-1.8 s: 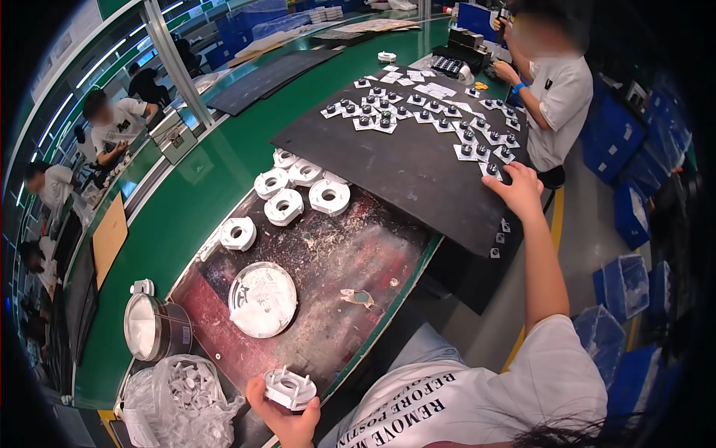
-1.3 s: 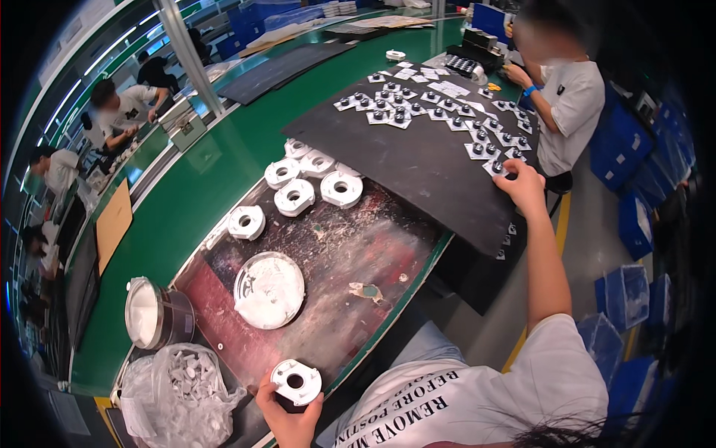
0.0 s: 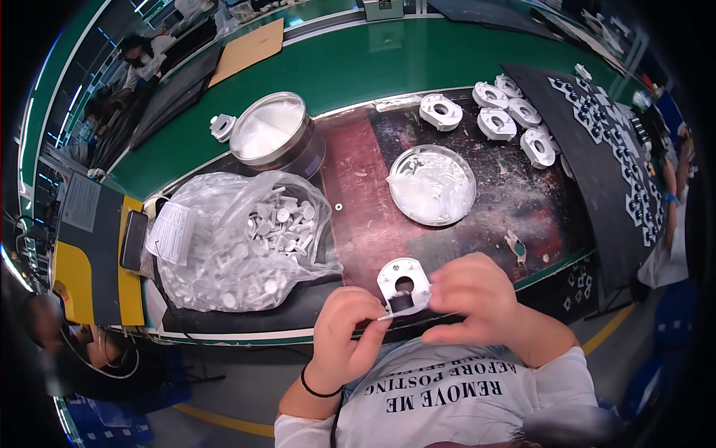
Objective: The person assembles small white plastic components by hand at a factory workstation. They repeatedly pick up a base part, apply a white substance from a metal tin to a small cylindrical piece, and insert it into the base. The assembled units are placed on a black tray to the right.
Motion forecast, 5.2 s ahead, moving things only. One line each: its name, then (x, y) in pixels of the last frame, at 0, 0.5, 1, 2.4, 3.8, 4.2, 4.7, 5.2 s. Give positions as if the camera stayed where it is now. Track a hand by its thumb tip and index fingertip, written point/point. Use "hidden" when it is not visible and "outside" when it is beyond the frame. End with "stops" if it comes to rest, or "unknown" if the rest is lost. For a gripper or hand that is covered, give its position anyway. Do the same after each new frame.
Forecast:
square plate with black knob: (404, 305) (400, 296) (407, 288) stops
white flat-headed pin: hidden hidden hidden hidden (478, 187) (472, 188) (474, 190) (446, 256)
left hand: (387, 319)/(381, 312) (385, 305)/(378, 290) (417, 321)/(379, 260) (300, 234)/(297, 224) (361, 292)/(365, 283) (362, 290)/(364, 280) (362, 289)/(365, 280) (413, 330)/(366, 261)
right hand: (427, 334)/(424, 300) (416, 308)/(405, 277) (426, 301)/(417, 276) (473, 294)/(481, 262) (492, 189)/(492, 181) (485, 190)/(484, 185) (487, 189)/(486, 184) (435, 269)/(431, 251)

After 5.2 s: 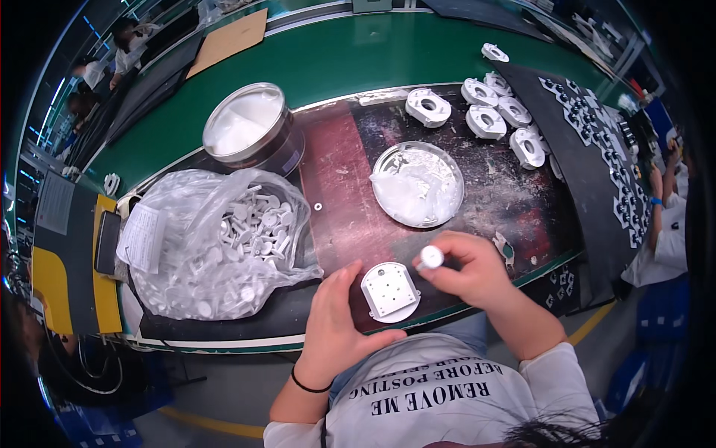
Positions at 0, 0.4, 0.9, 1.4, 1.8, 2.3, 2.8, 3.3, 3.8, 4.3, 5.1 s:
white plastic base: (390, 292) (391, 294) (388, 291) (342, 67) (310, 89) stops
square plate with black knob: (392, 293) (390, 296) (386, 292) (347, 58) (305, 77) stops
white flat-headed pin: (431, 258) (397, 265) (381, 270) (325, 58) (297, 79) (297, 79) (297, 79) (297, 79) hidden hidden hidden
white plastic base: (494, 53) (494, 53) (494, 53) (494, 53) (494, 53) (444, 40) (411, 49) (402, 251) (407, 293) (388, 291) (403, 288)
square plate with black knob: hidden hidden hidden hidden hidden hidden hidden (623, 245) (623, 245) (623, 245) (515, 306)
left hand: (399, 336)/(348, 267) (400, 324)/(355, 262) (395, 325)/(345, 258) (364, 72)/(311, 42) (350, 87)/(294, 64) (386, 232)/(372, 159) (362, 232)/(362, 192) (414, 293)/(377, 212) (406, 316)/(406, 265) (394, 320)/(372, 248) (433, 328)/(434, 301)
right hand: (422, 274)/(417, 256) (394, 280)/(386, 262) (473, 280)/(459, 256) (487, 279)/(483, 273) (488, 281)/(485, 274) (445, 55)/(446, 48) (407, 66)/(419, 55) (440, 242)/(385, 235) (470, 323)/(455, 294) (607, 258)/(620, 242) (505, 323)/(519, 283)

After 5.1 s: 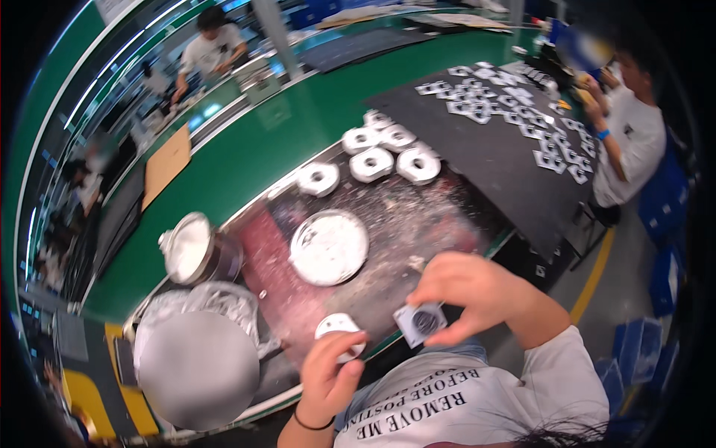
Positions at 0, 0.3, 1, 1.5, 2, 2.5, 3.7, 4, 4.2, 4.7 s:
square plate with black knob: (421, 321) (361, 361) (339, 343) stops
white flat-headed pin: hidden hidden hidden hidden hidden hidden (306, 326) (354, 261) (359, 231) (356, 232)
left hand: (362, 360)/(360, 338) (349, 362)/(363, 368) (365, 358)/(300, 328) (367, 355)/(295, 325) (370, 355)/(301, 326) (246, 322)/(238, 311) (337, 332)/(322, 318) (306, 352)/(295, 340) (297, 352)/(291, 342) (295, 354)/(292, 345)
right hand: (429, 336)/(414, 301) (382, 377)/(340, 337) (358, 352)/(328, 337) (360, 353)/(332, 337) (359, 355)/(333, 338) (400, 330)/(385, 310) (336, 345)/(329, 322) (375, 261)/(373, 253) (380, 227)/(377, 221) (381, 229)/(373, 226)

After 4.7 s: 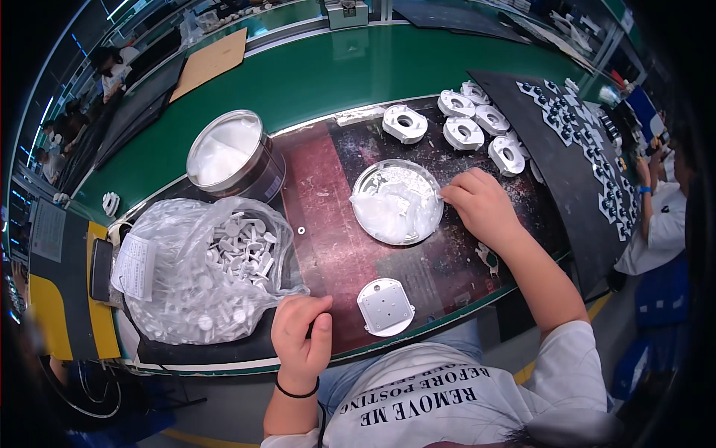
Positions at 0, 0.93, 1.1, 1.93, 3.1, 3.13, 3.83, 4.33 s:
white plastic base: (386, 307) (384, 309) (383, 310) (359, 291) (350, 76) stops
square plate with black knob: (387, 308) (385, 310) (383, 311) (360, 293) (357, 68) stops
white flat-headed pin: (439, 196) (379, 280) (377, 285) (345, 267) (342, 62) stops
white plastic base: (405, 123) (405, 123) (405, 123) (405, 123) (399, 118) (400, 113) (347, 304) (347, 300)
left hand: (329, 313)/(327, 301) (387, 336)/(343, 281) (396, 336)/(352, 276) (376, 322)/(324, 240) (414, 142)/(394, 104) (414, 142)/(392, 101) (355, 326)/(320, 276) (355, 326)/(323, 273)
right hand: (453, 203)/(446, 196) (388, 283)/(378, 272) (386, 288)/(380, 275) (471, 290)/(462, 270) (471, 292)/(469, 287) (471, 292)/(468, 287) (608, 262)/(616, 251) (602, 256)/(611, 246)

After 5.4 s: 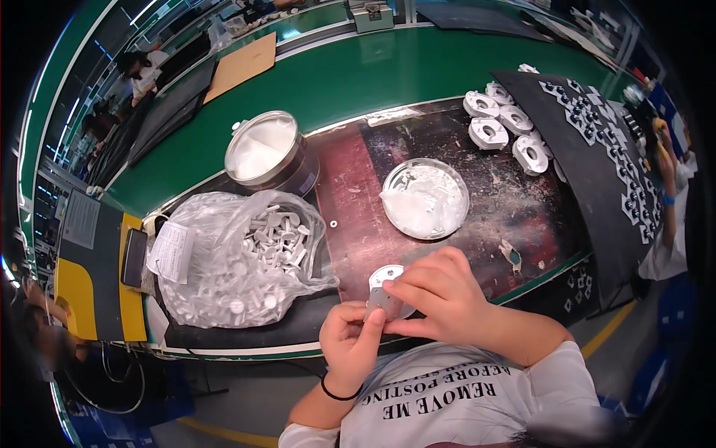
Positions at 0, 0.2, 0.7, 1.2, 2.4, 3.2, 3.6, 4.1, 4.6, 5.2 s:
square plate with black knob: (385, 301) (391, 298) (398, 292) stops
white plastic base: (528, 69) (528, 69) (528, 69) (528, 69) (528, 69) (528, 69) (528, 69) (528, 69) (528, 69) (395, 85)
left hand: (382, 313)/(373, 312) (387, 320)/(366, 308) (405, 321)/(366, 265) unknown
right hand: (396, 322)/(392, 287) (401, 312)/(388, 278) (412, 311)/(399, 288) (414, 309)/(406, 287) (417, 306)/(405, 289) (417, 317)/(402, 299) (475, 291)/(478, 264) (491, 286)/(489, 275) (480, 234)/(477, 225) (401, 94)/(396, 89)

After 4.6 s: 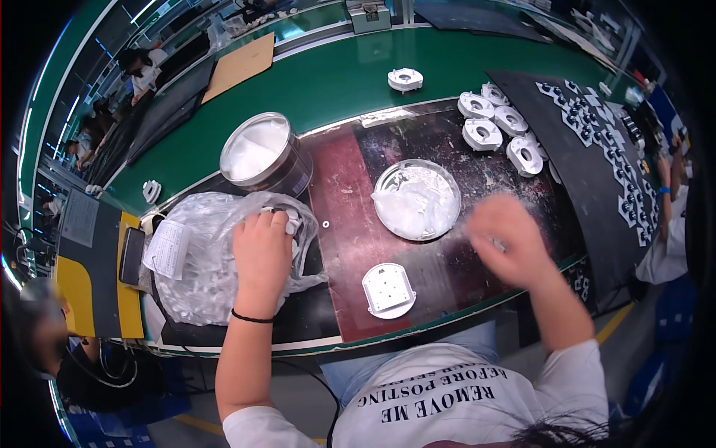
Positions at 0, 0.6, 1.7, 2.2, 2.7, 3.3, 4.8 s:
white flat-headed pin: hidden (291, 277) (471, 203) (458, 197) (460, 201) (439, 265) (399, 266)
white plastic base: (405, 80) (388, 82) (443, 122) stops
left hand: (286, 233)/(283, 219) (308, 277)/(287, 268) (365, 311)/(343, 276) (343, 295)/(331, 273) (336, 295)/(330, 274) (368, 311)/(377, 293) (403, 322)/(356, 252)
right hand: (474, 235)/(471, 226) (398, 94)/(394, 88) (482, 214)/(478, 205) (473, 202)/(469, 195) (474, 203)/(473, 197) (451, 268)/(431, 274) (397, 276)/(392, 265)

